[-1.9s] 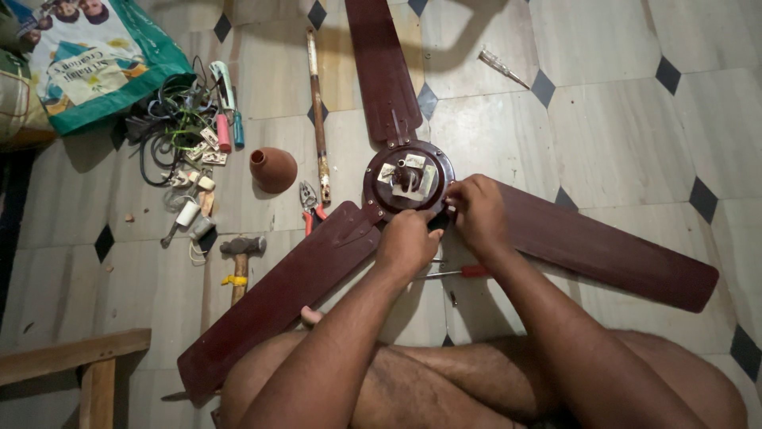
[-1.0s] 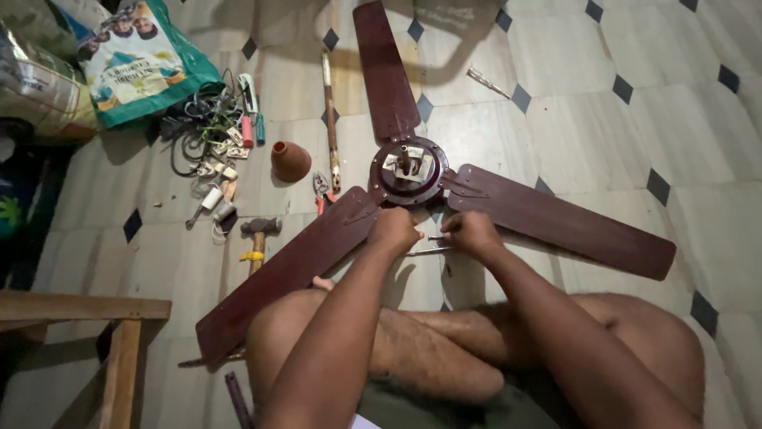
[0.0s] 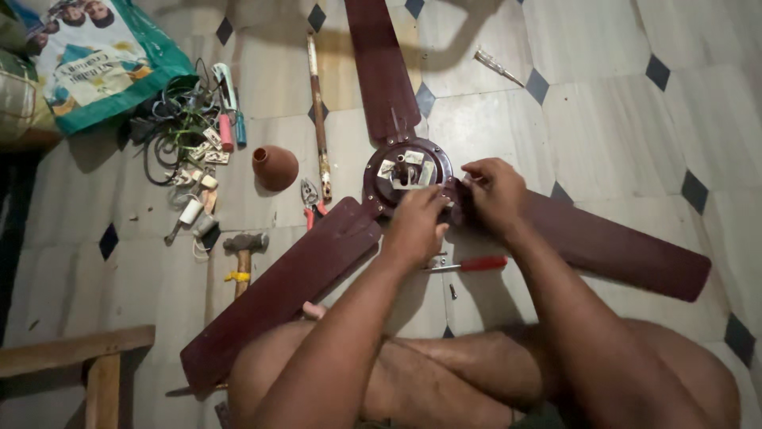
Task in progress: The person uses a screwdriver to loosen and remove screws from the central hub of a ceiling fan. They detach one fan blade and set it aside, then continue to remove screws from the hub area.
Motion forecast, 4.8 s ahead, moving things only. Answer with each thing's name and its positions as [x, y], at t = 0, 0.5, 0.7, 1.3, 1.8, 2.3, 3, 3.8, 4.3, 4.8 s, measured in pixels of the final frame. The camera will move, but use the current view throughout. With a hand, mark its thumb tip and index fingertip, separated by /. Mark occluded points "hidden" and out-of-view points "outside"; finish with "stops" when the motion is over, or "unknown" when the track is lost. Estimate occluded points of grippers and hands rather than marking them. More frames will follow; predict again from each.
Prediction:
maroon fan blade: [589, 243] [589, 243] [589, 243] [589, 243] [589, 243] [589, 243] [585, 234] [577, 238] [562, 242] [562, 240]
left hand: [445, 228]/[446, 197] [436, 224]/[446, 194] [435, 228]/[445, 195] [441, 221]/[446, 197] [439, 225]/[446, 198] [438, 223]/[448, 195] [433, 226]/[446, 194] [439, 214]/[436, 191] [430, 208]/[423, 195] [428, 210]/[425, 203]
right hand: [467, 180]/[467, 169] [452, 185]/[454, 177] [450, 184]/[453, 176] [457, 183]/[451, 176] [457, 181]/[453, 172] [471, 176]/[472, 170] [496, 165]/[502, 167] [486, 169]/[489, 171] [476, 172]/[483, 174] [482, 165]/[485, 171]

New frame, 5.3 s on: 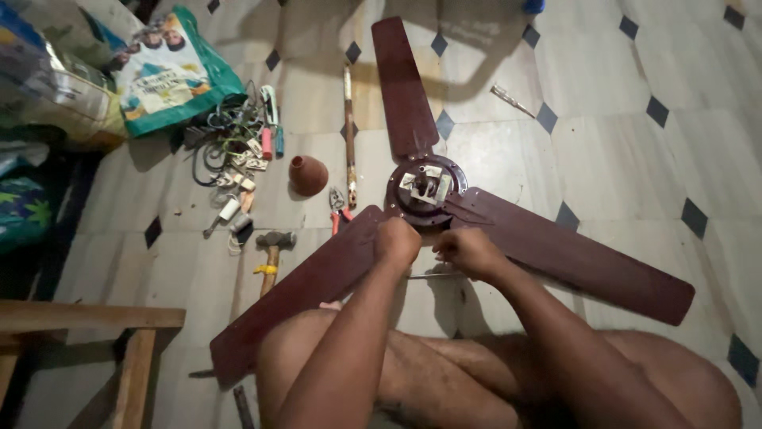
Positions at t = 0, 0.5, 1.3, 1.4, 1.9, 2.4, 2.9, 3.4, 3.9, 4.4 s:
maroon fan blade: [569, 256] [569, 256] [558, 251] [564, 249] [655, 199] [633, 194] [589, 199] [586, 200] [582, 195] [590, 190]
left hand: [408, 228]/[407, 234] [449, 235]/[441, 236] [489, 243]/[487, 246] [489, 240]/[491, 245] [585, 153]/[582, 155] [591, 162]/[575, 151] [568, 172]/[558, 152] [578, 174]/[560, 145] [585, 177]/[572, 152] [543, 188]/[534, 173]
right hand: [440, 257]/[437, 249] [459, 251]/[459, 242] [543, 223]/[544, 220] [545, 214]/[547, 216] [672, 174]/[667, 170] [646, 186]/[654, 181] [600, 197]/[621, 177] [599, 196]/[620, 176] [590, 194]/[606, 177] [566, 192]/[576, 172]

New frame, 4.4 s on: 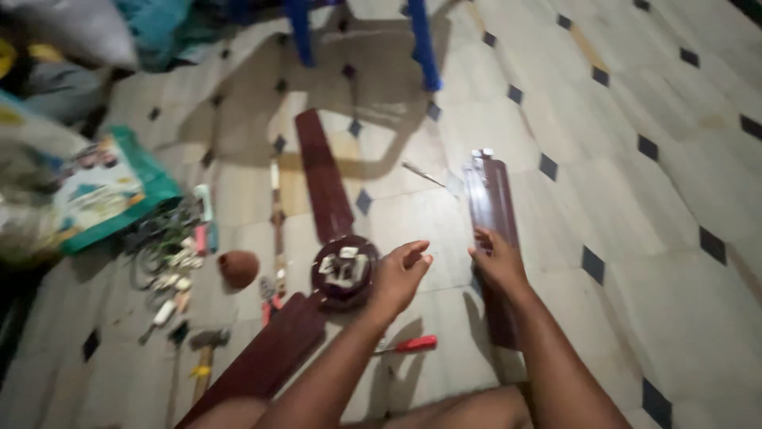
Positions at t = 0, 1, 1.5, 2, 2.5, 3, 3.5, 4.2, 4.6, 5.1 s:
left hand: [428, 259]/[423, 244] [345, 315]/[344, 305] [370, 322]/[362, 286] [364, 310]/[359, 299] [366, 318]/[361, 310] [366, 318]/[361, 308] [363, 308]/[359, 298] [363, 321]/[361, 281] [356, 314]/[363, 288] [354, 313]/[362, 291]
right hand: [471, 250]/[478, 230] [391, 304]/[393, 298] [376, 287]/[384, 292] [384, 298]/[386, 295] [411, 308]/[407, 306] [410, 286]/[412, 288] [391, 269]/[391, 267] [384, 274]/[380, 272] [379, 271]/[382, 273] [387, 275]/[385, 276]

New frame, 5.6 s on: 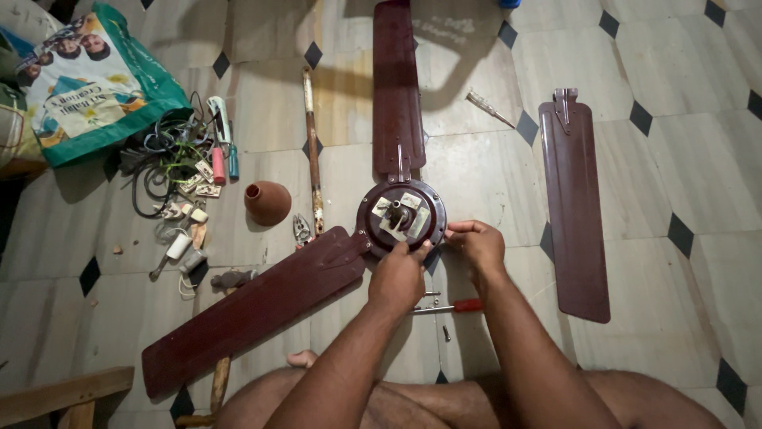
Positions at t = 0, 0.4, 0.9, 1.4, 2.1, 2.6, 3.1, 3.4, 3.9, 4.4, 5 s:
maroon ceiling fan motor with blades: [401, 220] [399, 219] [402, 226] [402, 230] [409, 257] [411, 237] [408, 232] [413, 229] stops
left hand: [419, 267]/[430, 242] [417, 268]/[428, 242] [420, 275]/[429, 251] [414, 295]/[403, 254] [435, 303]/[427, 290] [423, 275]/[369, 226] [423, 255]/[368, 209] [426, 257]/[371, 207] [424, 260]/[380, 216] [423, 266]/[381, 214] [422, 267]/[381, 214]
right hand: [453, 234]/[450, 227] [462, 230]/[460, 221] [493, 265]/[489, 258] [497, 273]/[494, 268] [453, 313]/[449, 295] [476, 286]/[475, 269] [463, 228]/[467, 215] [455, 234]/[451, 224] [454, 242]/[451, 230] [452, 249]/[451, 236] [452, 252]/[453, 240]

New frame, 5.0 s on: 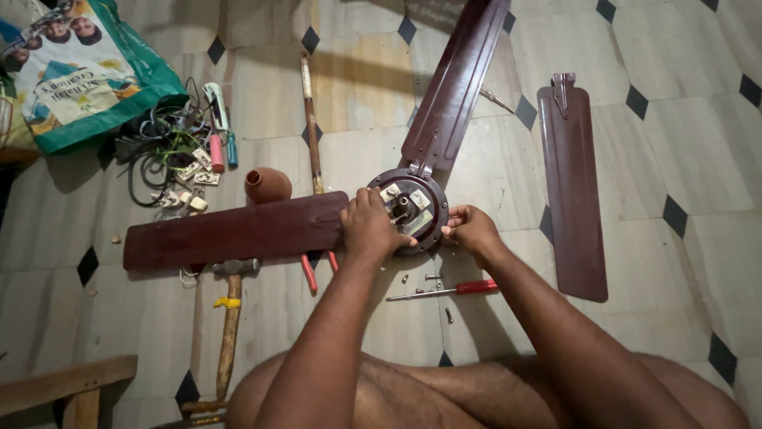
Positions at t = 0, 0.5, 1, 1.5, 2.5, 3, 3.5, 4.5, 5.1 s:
left hand: [414, 242]/[372, 190] [419, 241]/[372, 195] [417, 244]/[375, 192] [422, 238]/[376, 197] [424, 240]/[373, 201] [415, 238]/[374, 201] [391, 227]/[375, 210] [374, 273]/[354, 243] [402, 270]/[391, 260]
right hand: [444, 228]/[444, 217] [446, 222]/[443, 213] [446, 230]/[444, 224] [446, 219]/[441, 212] [449, 217]/[450, 202] [449, 201]/[444, 186] [458, 203]/[465, 186] [457, 286]/[458, 265] [438, 279]/[439, 263]

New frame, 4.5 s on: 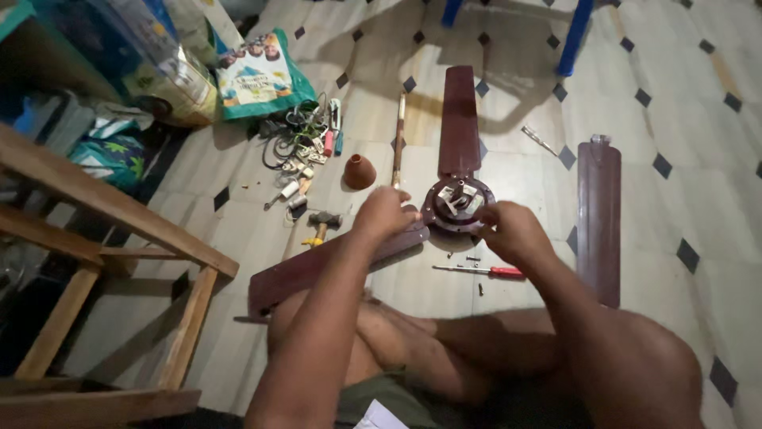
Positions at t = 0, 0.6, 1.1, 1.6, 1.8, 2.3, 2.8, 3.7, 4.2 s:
red-handled screwdriver: [485, 272] [485, 272] [454, 259] [456, 257] [457, 242] [446, 207] [471, 162] [452, 162] [451, 162]
left hand: [418, 218]/[407, 198] [436, 235]/[429, 229] [404, 283]/[404, 274] [404, 268]/[401, 258] [409, 253]/[403, 246] [395, 206]/[394, 206] [428, 195]/[421, 183] [433, 223]/[421, 193] [434, 225]/[421, 191]
right hand: [477, 230]/[479, 219] [463, 250]/[466, 240] [475, 262]/[477, 253] [482, 266]/[482, 258] [483, 258]/[482, 254] [486, 203]/[477, 213] [473, 157]/[477, 152] [451, 168]/[464, 137] [449, 171]/[460, 141]

